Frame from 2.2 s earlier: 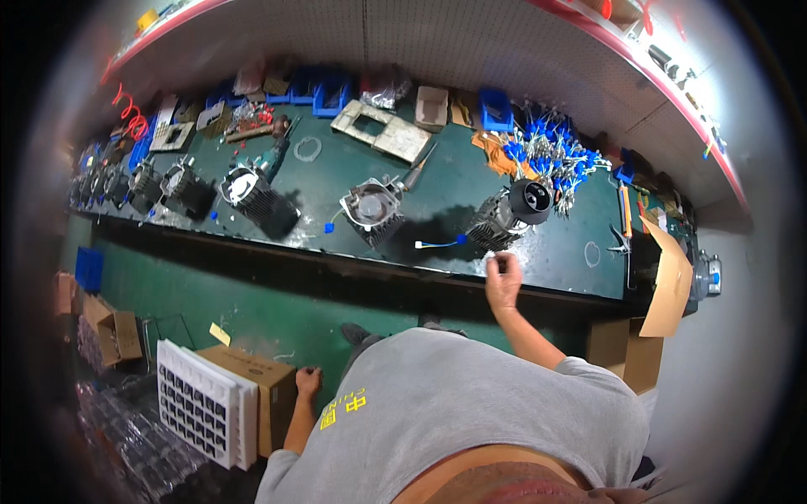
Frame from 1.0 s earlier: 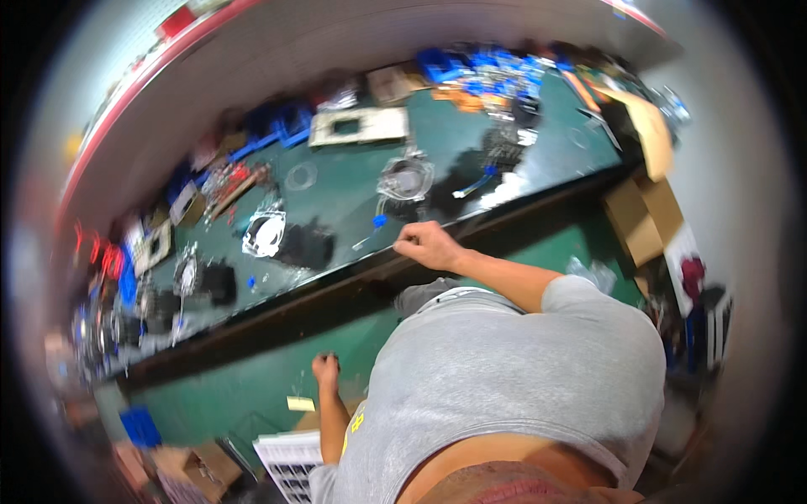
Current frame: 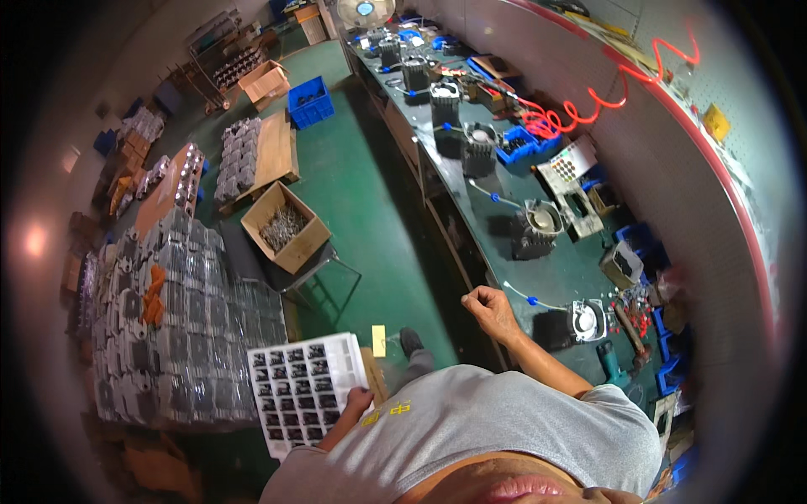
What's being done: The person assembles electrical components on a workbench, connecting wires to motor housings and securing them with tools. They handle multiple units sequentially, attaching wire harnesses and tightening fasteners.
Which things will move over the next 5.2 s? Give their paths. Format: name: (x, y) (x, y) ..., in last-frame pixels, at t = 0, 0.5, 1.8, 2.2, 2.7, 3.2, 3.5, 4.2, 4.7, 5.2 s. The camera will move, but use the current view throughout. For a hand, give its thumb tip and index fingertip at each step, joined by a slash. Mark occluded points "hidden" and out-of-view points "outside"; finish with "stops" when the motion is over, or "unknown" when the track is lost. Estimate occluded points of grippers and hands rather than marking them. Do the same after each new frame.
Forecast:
left hand: (373, 391)/(369, 395) (361, 250)/(360, 252) (337, 81)/(337, 80) (368, 53)/(371, 47) (383, 53)/(383, 53) stops
right hand: (464, 299)/(469, 308) (415, 196)/(418, 203) (369, 65)/(371, 67) (388, 43)/(394, 39) stops

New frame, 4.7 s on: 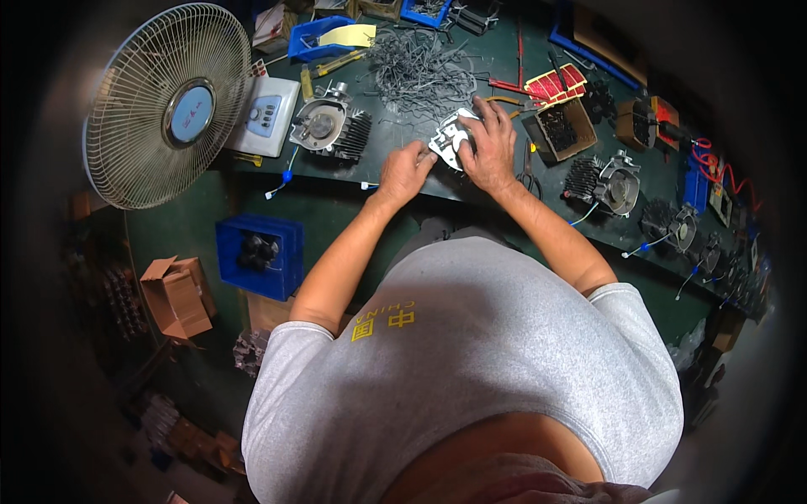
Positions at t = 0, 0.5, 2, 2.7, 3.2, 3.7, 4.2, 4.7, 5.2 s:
finned metal motor housing: (456, 142) (456, 141) (455, 142) (457, 142) (455, 142) (454, 142) (454, 143) (455, 143) (471, 134)
sensor wire with blue grommet and white plug: (385, 185) (401, 205) hidden (383, 204) (408, 194) (405, 192) (402, 191) (413, 165) (390, 209)
left hand: (430, 154)/(425, 158) (431, 155)/(425, 154) (431, 157)/(424, 154) (433, 159)/(425, 152) (428, 153)/(430, 162) (429, 158)/(423, 154) (425, 155)/(428, 167) (417, 164)/(417, 166) (401, 158)/(415, 163)
right hand: (468, 142)/(464, 118) (467, 143)/(464, 118) (466, 142)/(464, 118) (467, 142)/(464, 117) (466, 143)/(463, 118) (466, 142)/(463, 117) (466, 143)/(463, 117) (466, 142)/(463, 118) (431, 139)/(429, 126)

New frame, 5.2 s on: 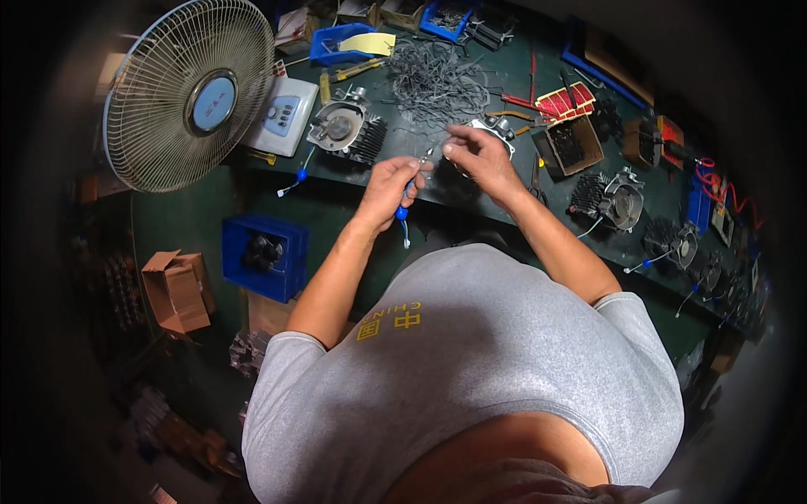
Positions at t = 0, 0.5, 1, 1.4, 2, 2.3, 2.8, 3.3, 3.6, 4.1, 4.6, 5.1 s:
sensor wire with blue grommet and white plug: (402, 212) (405, 221) (408, 224) (401, 221) (399, 229) (397, 224) (402, 226) (412, 226) (418, 224) (414, 217) (396, 220) (410, 197)
left hand: (417, 164)/(430, 169) (419, 164)/(433, 180) (421, 166)/(431, 184) (423, 164)/(434, 183) (421, 173)/(434, 189) (426, 172)/(433, 185) (429, 171)/(429, 174) (432, 166)/(430, 167) (427, 165)/(426, 169) (429, 157)/(427, 158) (426, 177)/(424, 177) (437, 167)/(435, 172)
right hand: (447, 146)/(445, 135) (433, 156)/(420, 159) (431, 158)/(420, 164) (428, 158)/(420, 164) (430, 163)/(419, 172) (429, 158)/(421, 165) (440, 149)/(443, 164) (444, 149)/(437, 155) (444, 148)/(439, 156) (451, 142)/(444, 147) (485, 136)/(496, 119) (487, 136)/(494, 119)

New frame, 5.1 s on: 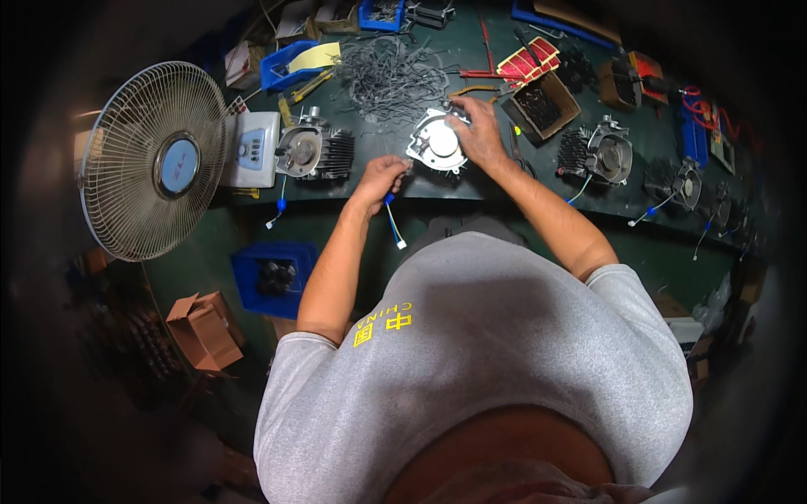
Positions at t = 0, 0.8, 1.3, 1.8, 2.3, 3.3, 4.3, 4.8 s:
sensor wire with blue grommet and white plug: (390, 200) (393, 201) (404, 203) (368, 208) (395, 200) (399, 171) (398, 204) (405, 180)

